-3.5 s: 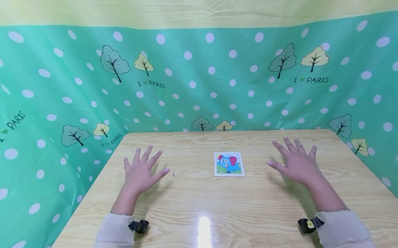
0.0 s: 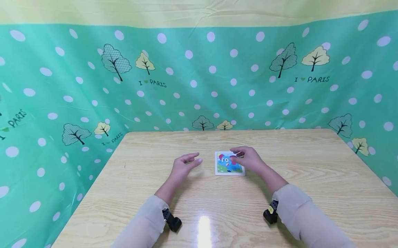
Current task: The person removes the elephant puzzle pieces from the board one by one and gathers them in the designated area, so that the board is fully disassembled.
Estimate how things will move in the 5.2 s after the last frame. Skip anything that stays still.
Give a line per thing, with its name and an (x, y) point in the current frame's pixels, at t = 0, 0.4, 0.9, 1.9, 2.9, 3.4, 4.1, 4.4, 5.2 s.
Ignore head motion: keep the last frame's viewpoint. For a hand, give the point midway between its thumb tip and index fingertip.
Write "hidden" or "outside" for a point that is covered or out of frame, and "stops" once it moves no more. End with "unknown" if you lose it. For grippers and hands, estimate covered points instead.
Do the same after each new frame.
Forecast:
left hand: (198, 158) (203, 157) (210, 156) (216, 157) (217, 158) (217, 158) (217, 157) (216, 157) (211, 156)
right hand: (229, 156) (226, 158) (224, 160) stops

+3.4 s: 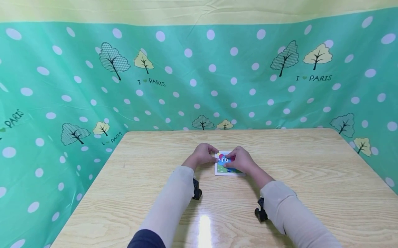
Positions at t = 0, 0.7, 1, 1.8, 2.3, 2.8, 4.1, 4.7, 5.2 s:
yellow and red puzzle piece: (221, 156) (221, 156) (220, 156) (215, 155) (211, 154) (207, 150) (203, 148) stops
left hand: (217, 158) (217, 157) (216, 157) (211, 156) (207, 154) (203, 152) (199, 149) stops

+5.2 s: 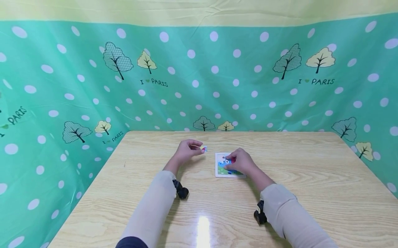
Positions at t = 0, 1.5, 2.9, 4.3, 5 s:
left hand: (201, 149) (209, 155) (221, 167) stops

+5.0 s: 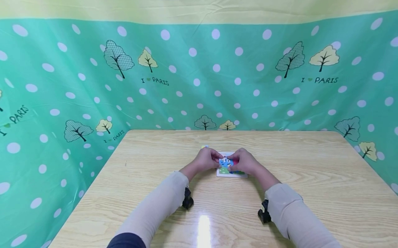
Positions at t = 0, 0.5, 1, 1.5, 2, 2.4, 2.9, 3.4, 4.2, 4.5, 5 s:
blue elephant trunk puzzle piece: (223, 162) (223, 162) (222, 162) (220, 159) (218, 158) (214, 155) (204, 150) (196, 148) (192, 147) stops
left hand: (220, 164) (220, 165) (218, 165) (216, 161) (213, 158) (209, 155) (200, 151) (191, 148) (188, 147) stops

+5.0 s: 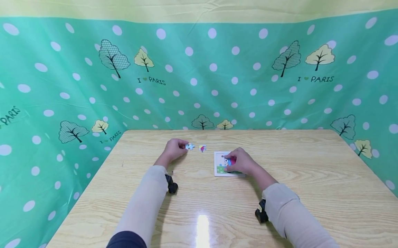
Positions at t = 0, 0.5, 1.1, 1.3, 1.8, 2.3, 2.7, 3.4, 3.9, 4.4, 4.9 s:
left hand: (185, 148) (185, 147) (188, 148) (189, 149) (192, 151) (195, 154) (200, 158) (211, 164) (218, 169) (220, 171) (220, 171)

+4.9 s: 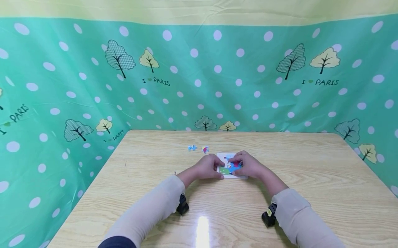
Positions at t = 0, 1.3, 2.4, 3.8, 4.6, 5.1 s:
green grass puzzle piece: (224, 171) (224, 171) (219, 165) (200, 156) (188, 149) (183, 147)
left hand: (223, 173) (223, 173) (217, 166) (197, 157) (185, 149) (180, 148)

